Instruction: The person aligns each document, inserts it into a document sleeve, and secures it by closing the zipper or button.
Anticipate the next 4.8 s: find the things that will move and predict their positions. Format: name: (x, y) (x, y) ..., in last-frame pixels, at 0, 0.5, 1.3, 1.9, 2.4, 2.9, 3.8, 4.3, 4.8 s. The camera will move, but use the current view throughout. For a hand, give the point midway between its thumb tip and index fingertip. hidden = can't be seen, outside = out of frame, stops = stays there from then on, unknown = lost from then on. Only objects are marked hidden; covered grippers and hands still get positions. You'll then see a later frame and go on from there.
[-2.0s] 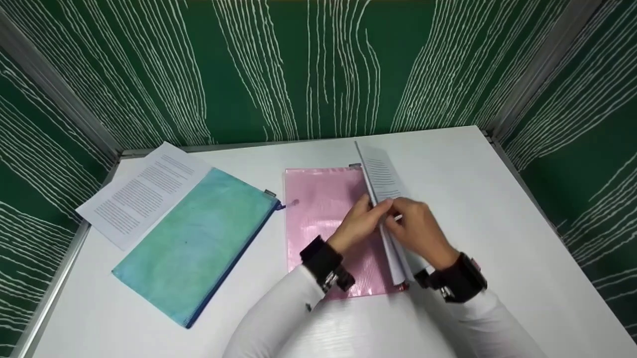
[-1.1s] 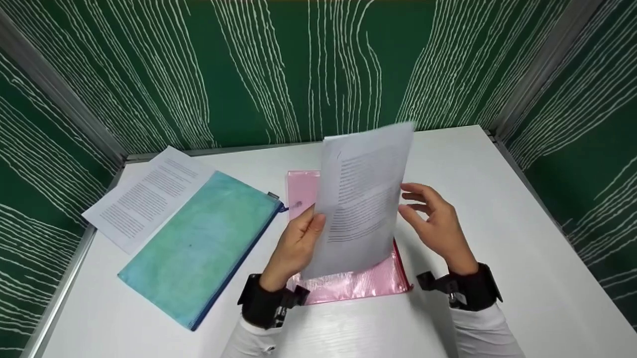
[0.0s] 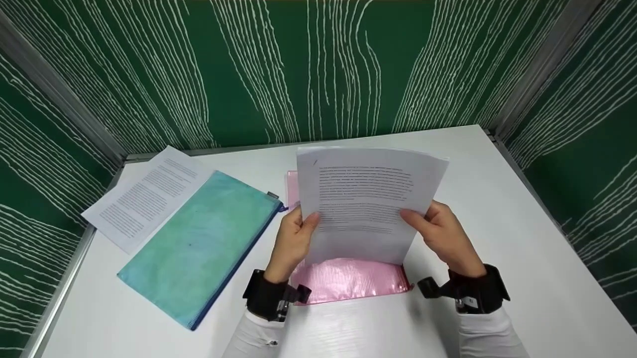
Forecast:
stapled stack of printed white pages: (364, 204) (364, 220) (377, 227) (412, 205) (442, 177) (447, 173) (450, 177) (450, 183) (450, 200)
pink document sleeve with red zipper: (342, 235) (342, 235) (342, 235) (342, 235) (342, 235) (342, 233) (329, 238) (323, 239) (320, 235)
left hand: (334, 206) (332, 208) (339, 227) (355, 237) (404, 265) (413, 266) (383, 277) (371, 276) (351, 258)
right hand: (409, 203) (416, 217) (435, 212) (464, 199) (484, 191) (492, 189) (498, 190) (505, 193) unknown

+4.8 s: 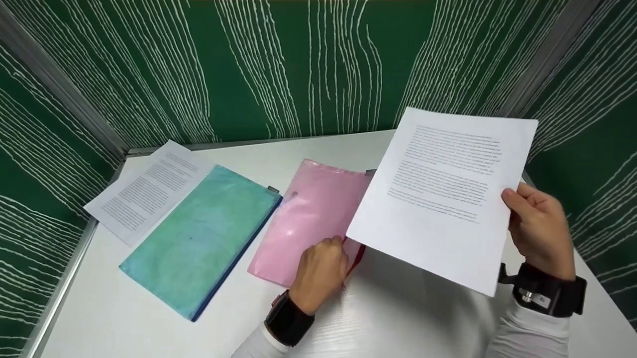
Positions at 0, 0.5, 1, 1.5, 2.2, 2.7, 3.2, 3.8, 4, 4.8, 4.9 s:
stapled stack of printed white pages: (449, 193) (448, 211) (436, 217) (424, 223) (419, 214) (418, 209) (418, 204) (416, 206) stops
pink document sleeve with red zipper: (317, 225) (315, 216) (309, 210) (309, 213) (315, 217) stops
left hand: (350, 251) (334, 237) (329, 231) (332, 234) (337, 240) (350, 244) (348, 246) (356, 247) (362, 256) (345, 261) (345, 260)

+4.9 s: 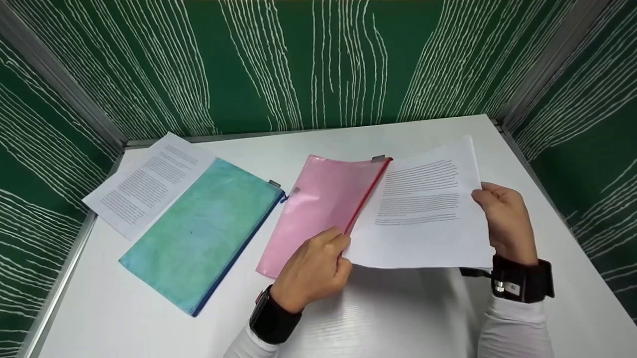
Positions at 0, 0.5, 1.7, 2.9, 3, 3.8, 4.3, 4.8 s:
stapled stack of printed white pages: (420, 205) (417, 207) (397, 210) (377, 211) (376, 211) (369, 212) (365, 212) (360, 215)
pink document sleeve with red zipper: (322, 214) (321, 214) (319, 212) (340, 213) (339, 213) (345, 214) (349, 214) (353, 217)
left hand: (349, 257) (356, 252) (363, 240) (382, 240) (385, 240) (386, 240) (389, 241) (392, 244)
right hand: (481, 185) (479, 184) (453, 189) (434, 194) (433, 194) (426, 196) (421, 198) (417, 198)

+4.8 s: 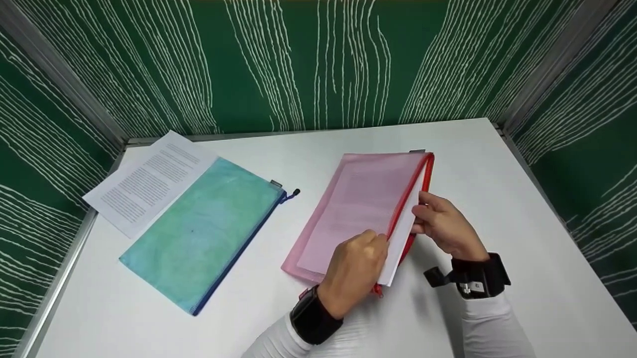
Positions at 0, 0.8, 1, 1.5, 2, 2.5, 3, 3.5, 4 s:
pink document sleeve with red zipper: (355, 218) (359, 220) (358, 220) (357, 215) (358, 213) (366, 209) stops
left hand: (395, 245) (398, 248) (398, 246) (387, 222) (378, 215) (390, 234) (384, 227) (377, 222) (378, 222)
right hand: (419, 200) (413, 201) (412, 203) (407, 223) (402, 238) (406, 219) (406, 214) (406, 217) (396, 229)

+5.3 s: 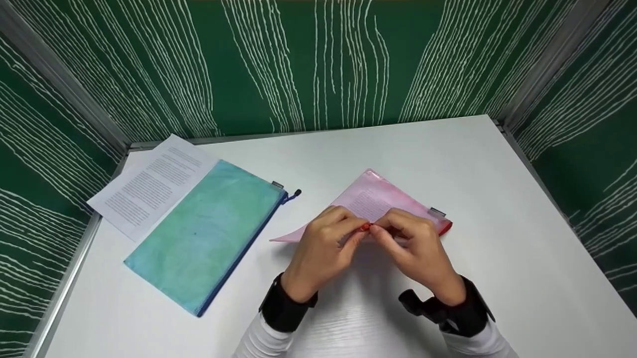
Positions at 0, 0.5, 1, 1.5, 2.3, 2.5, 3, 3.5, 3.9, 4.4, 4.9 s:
left hand: (380, 227) (383, 227) (381, 223) (380, 222) (372, 216) (371, 216) (364, 213) (363, 212) (360, 211) (357, 210) (354, 209)
right hand: (387, 233) (390, 231) (394, 230) (395, 229) (400, 223) (400, 223) (401, 218) (403, 217) (405, 215) stops

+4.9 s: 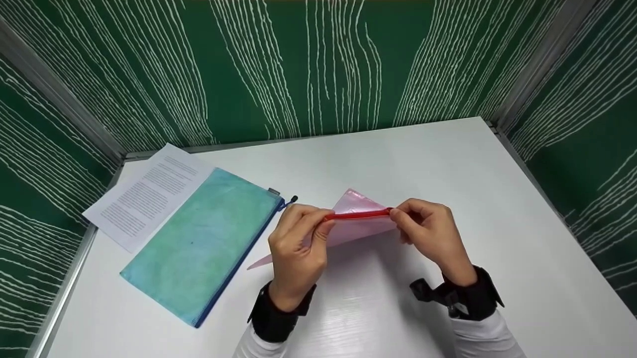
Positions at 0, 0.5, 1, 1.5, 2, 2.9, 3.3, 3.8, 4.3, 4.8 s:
left hand: (348, 215) (343, 213) (342, 214) (340, 214) (338, 214) (335, 214) (334, 213) (330, 213) (330, 213) (325, 211)
right hand: (404, 216) (408, 212) (409, 211) (408, 212) (413, 209) (416, 206) (416, 206) (420, 204) (421, 204) (427, 202)

